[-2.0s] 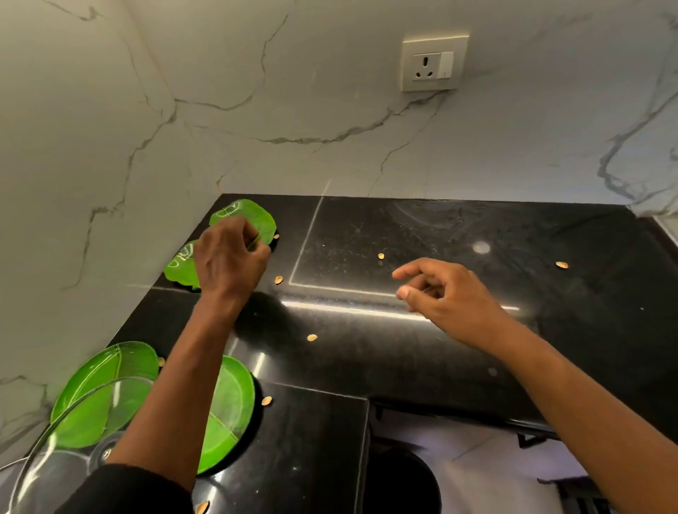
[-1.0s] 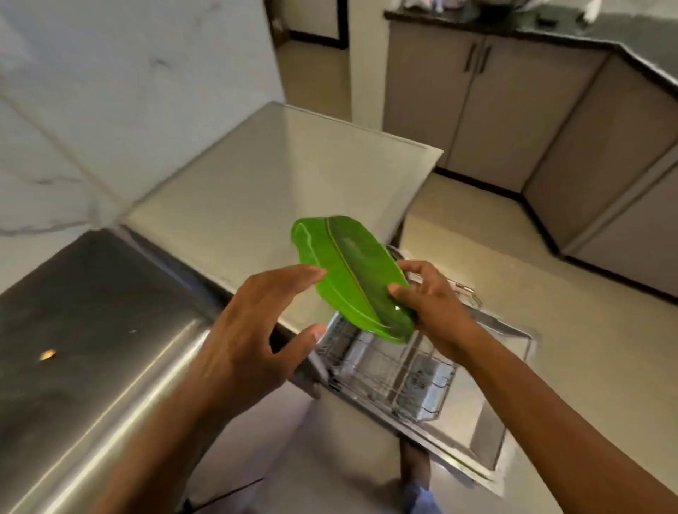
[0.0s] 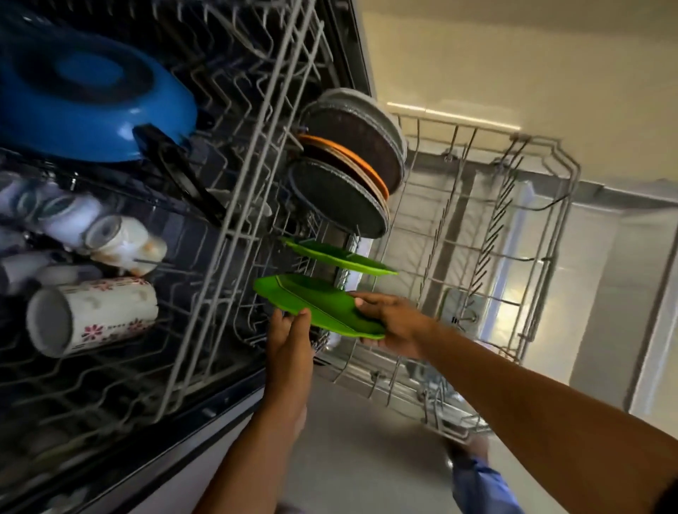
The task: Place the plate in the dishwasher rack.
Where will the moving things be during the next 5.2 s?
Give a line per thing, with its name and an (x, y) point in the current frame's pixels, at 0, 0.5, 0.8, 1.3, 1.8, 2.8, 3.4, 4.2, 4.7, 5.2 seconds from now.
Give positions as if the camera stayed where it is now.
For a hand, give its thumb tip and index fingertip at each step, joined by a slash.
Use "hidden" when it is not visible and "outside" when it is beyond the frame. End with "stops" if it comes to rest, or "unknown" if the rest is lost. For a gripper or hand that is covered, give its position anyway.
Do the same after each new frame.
green leaf-shaped plate: (318, 305) (312, 285) (313, 278) (316, 279) (333, 271) stops
left hand: (303, 313)/(290, 295) (311, 304)/(280, 279) (316, 290)/(276, 279) (320, 287)/(283, 274) (359, 352)/(336, 321) unknown
right hand: (357, 305)/(343, 299) (345, 285)/(336, 284) (346, 289)/(337, 288) (351, 286)/(346, 289) (386, 277)/(376, 280) unknown

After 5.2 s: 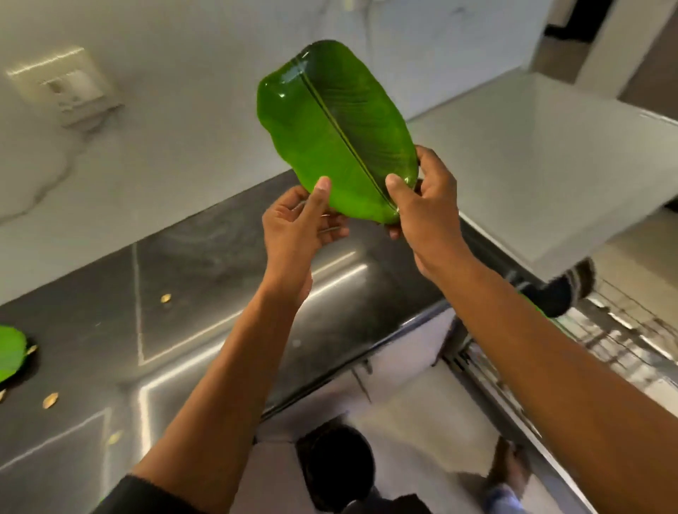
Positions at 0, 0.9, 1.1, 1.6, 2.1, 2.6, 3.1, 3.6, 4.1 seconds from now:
green leaf-shaped plate: (337, 132) (674, 311) (596, 316) (526, 305) (504, 318) (509, 312) (517, 312) (514, 314) (563, 314)
left hand: (323, 187)/(331, 194) (595, 297)/(588, 297) (546, 313)/(551, 318) (484, 295)/(482, 301) (487, 299)/(479, 304) (497, 299)/(491, 299) (509, 302)/(490, 297) (510, 310)/(489, 305) (585, 307)/(570, 301)
right hand: (392, 178)/(390, 157) outside (611, 345)/(608, 338) (534, 332)/(528, 325) (523, 338)/(516, 339) (523, 337)/(519, 335) (532, 335)/(527, 332) (539, 331)/(530, 341) (608, 313)/(607, 318)

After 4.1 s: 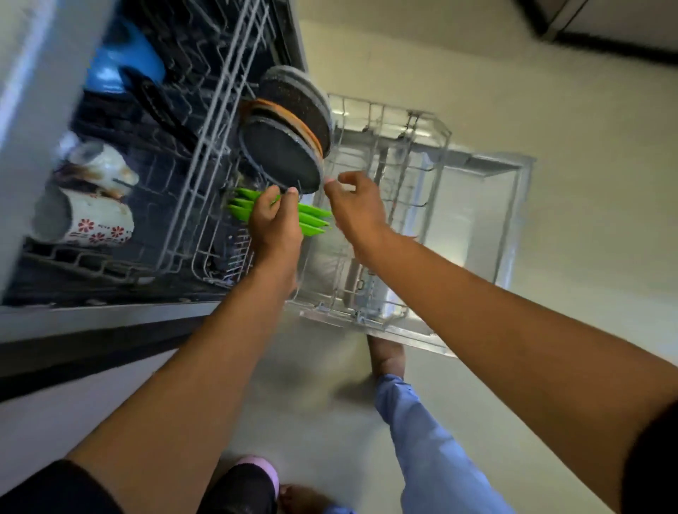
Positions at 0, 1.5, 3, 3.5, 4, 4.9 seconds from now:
green leaf-shaped plate: hidden hidden hidden hidden (356, 238) (262, 247)

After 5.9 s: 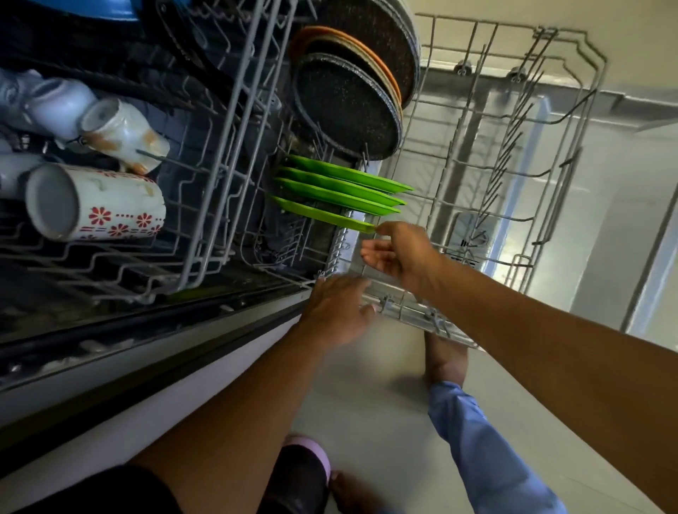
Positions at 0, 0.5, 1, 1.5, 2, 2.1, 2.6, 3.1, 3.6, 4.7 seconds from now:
left hand: (375, 303)/(370, 275) (503, 418)/(487, 312) unknown
right hand: (378, 233)/(372, 237) (437, 252)/(422, 213) unknown

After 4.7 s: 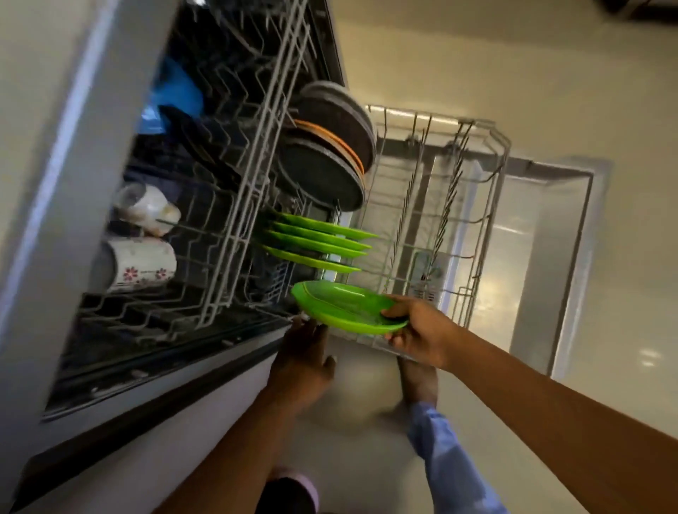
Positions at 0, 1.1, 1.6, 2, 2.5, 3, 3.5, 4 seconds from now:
round green plate: (350, 307) (287, 270) (282, 281) (283, 265) (292, 263) (291, 261) (293, 264) (159, 512)
left hand: (330, 353)/(321, 320) (338, 340)/(334, 321) (338, 342)/(331, 326) (338, 341)/(333, 320) (340, 338)/(334, 320) (333, 339)/(330, 342) (340, 333)/(335, 312) unknown
right hand: (386, 319)/(371, 305) (319, 274)/(304, 271) (316, 288)/(309, 293) (319, 275)/(308, 274) (328, 272)/(321, 267) (287, 253)/(319, 274) (307, 266)/(330, 274) unknown

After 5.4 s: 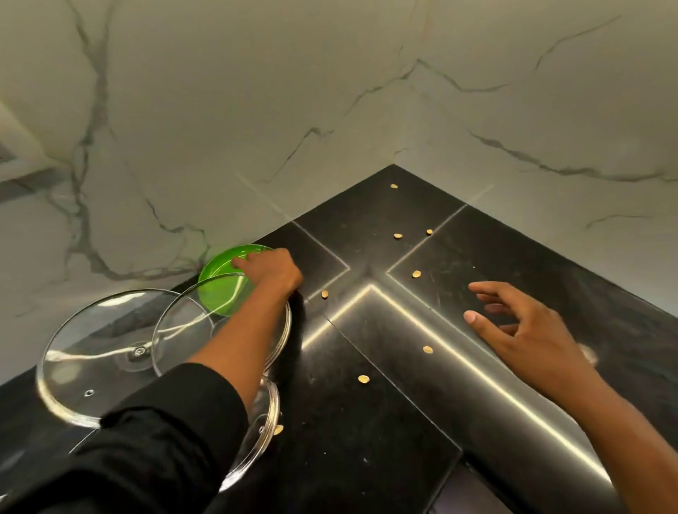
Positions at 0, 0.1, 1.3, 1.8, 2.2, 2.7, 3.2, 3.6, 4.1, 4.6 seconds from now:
round green plate: (235, 278) (235, 277) outside hidden outside outside outside outside outside outside
left hand: (292, 280)/(279, 270) (292, 281)/(280, 277) outside unknown
right hand: (468, 316)/(468, 287) (473, 319)/(472, 290) outside unknown

